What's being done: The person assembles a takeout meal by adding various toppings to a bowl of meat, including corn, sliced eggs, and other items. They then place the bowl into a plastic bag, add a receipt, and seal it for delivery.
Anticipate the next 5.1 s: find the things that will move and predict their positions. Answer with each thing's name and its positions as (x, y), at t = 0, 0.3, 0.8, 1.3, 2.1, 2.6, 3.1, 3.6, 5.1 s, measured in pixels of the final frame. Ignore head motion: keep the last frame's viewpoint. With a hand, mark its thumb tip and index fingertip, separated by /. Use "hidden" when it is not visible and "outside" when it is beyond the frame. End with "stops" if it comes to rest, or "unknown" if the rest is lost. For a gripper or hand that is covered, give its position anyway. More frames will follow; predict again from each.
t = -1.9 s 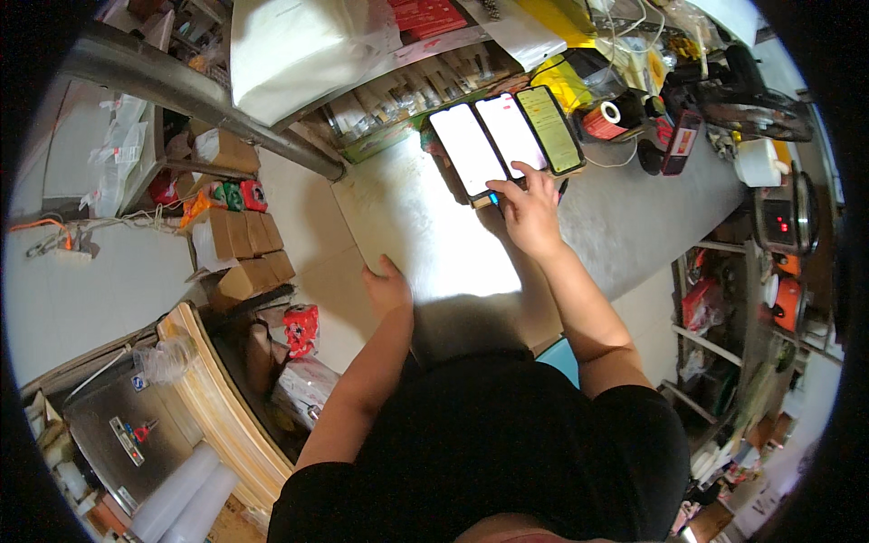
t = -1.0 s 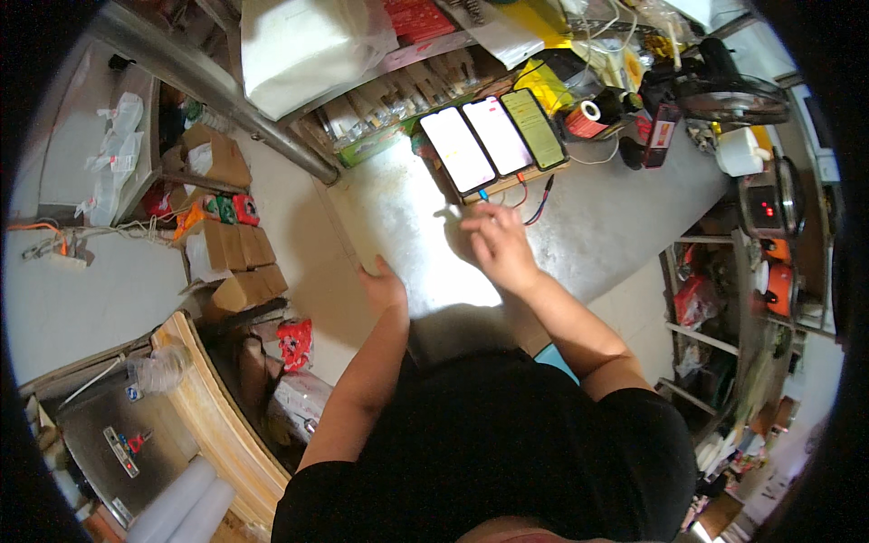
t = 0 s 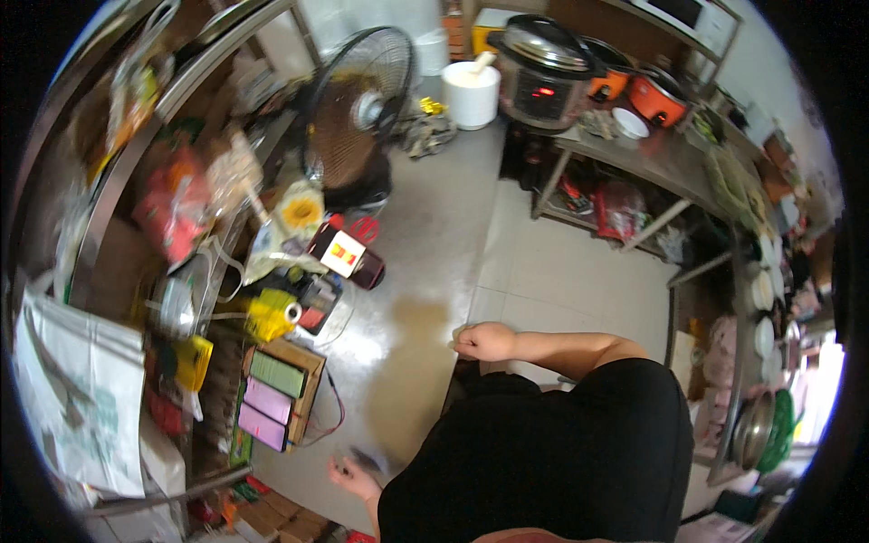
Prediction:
left hand: (346, 459)/(333, 456) (424, 400)/(418, 383) (486, 302)/(482, 289) (594, 222)/(592, 216) (620, 161)/(615, 160) (618, 196)/(609, 197) (597, 219)/(589, 226) (592, 212)/(585, 220) (597, 217)/(589, 223)
right hand: (456, 351)/(466, 349) (506, 348)/(506, 347) (564, 296)/(559, 297) (644, 268)/(642, 266) (701, 117)/(703, 117) (687, 104)/(682, 99) (711, 100)/(704, 95) (698, 100)/(693, 96) (664, 132)/(661, 130)

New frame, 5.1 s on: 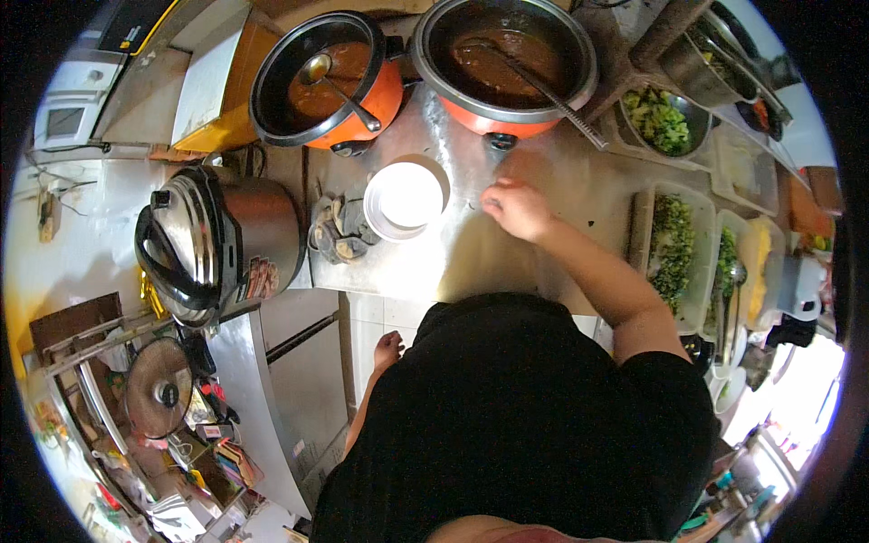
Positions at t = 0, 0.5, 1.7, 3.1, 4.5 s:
gray cleaning rag: (339, 228) (342, 228) (452, 199) (414, 124) (456, 211)
white plastic bowl: (403, 200) (403, 200) (369, 203) (347, 290) (341, 314)
left hand: (393, 330)/(390, 329) (341, 238)/(325, 227) (344, 232)/(348, 226) (338, 327)/(340, 310) (336, 347)/(340, 330)
right hand: (490, 205)/(486, 195) (487, 264)/(486, 258) (473, 217)/(474, 189) (427, 149)/(419, 125) (449, 251)/(449, 210)

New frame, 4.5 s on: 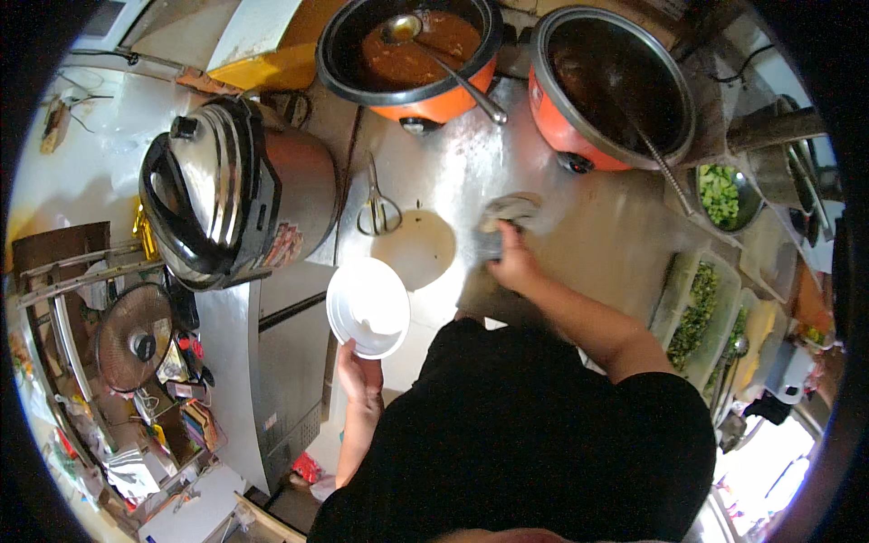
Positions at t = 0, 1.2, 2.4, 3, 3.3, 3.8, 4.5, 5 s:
gray cleaning rag: (502, 221) (432, 196) hidden hidden hidden hidden hidden hidden
white plastic bowl: (368, 307) (171, 247) hidden hidden hidden hidden hidden hidden
blue plastic chair: hidden hidden (388, 466) (422, 454) (434, 461) (432, 475) (432, 475) hidden
left hand: (351, 340)/(356, 320) (173, 275)/(188, 269) (415, 499)/(433, 505) (464, 478)/(474, 477) (484, 483)/(498, 479) (454, 511)/(466, 510) outside outside
right hand: (489, 261)/(499, 219) (552, 295)/(551, 288) (358, 338)/(365, 334) (302, 365)/(302, 362) (298, 415)/(299, 411) (309, 490)/(313, 488) outside outside

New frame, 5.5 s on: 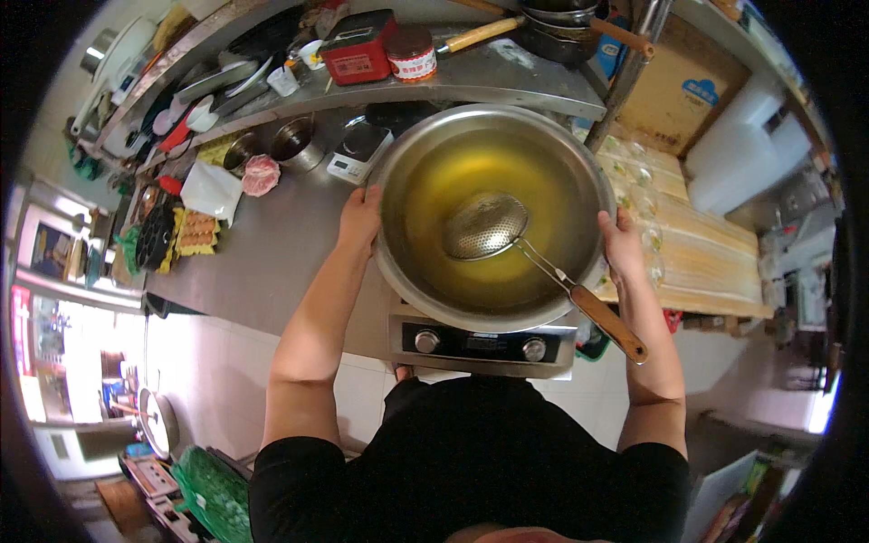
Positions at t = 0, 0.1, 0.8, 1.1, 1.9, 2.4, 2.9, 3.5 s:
large steel basin: (492, 216) (485, 222) (303, 251) (271, 268) (264, 257) (249, 250) stops
wooden-handled strainer: (521, 246) (515, 253) (329, 274) (293, 289) (281, 282) (262, 273) stops
left hand: (374, 184)/(370, 188) (371, 186)/(372, 190) (217, 232)/(231, 233) (208, 270)/(216, 274) (201, 275)/(216, 276) (175, 312)/(180, 309) (210, 381)/(213, 377) (245, 390)/(243, 384)
right hand: (600, 210)/(600, 199) (599, 219)/(599, 207) (405, 222)/(408, 217) (331, 238)/(345, 234) (297, 235)/(315, 230) (608, 75)/(639, 94) (648, 34)/(636, 42) (599, 26)/(592, 36)

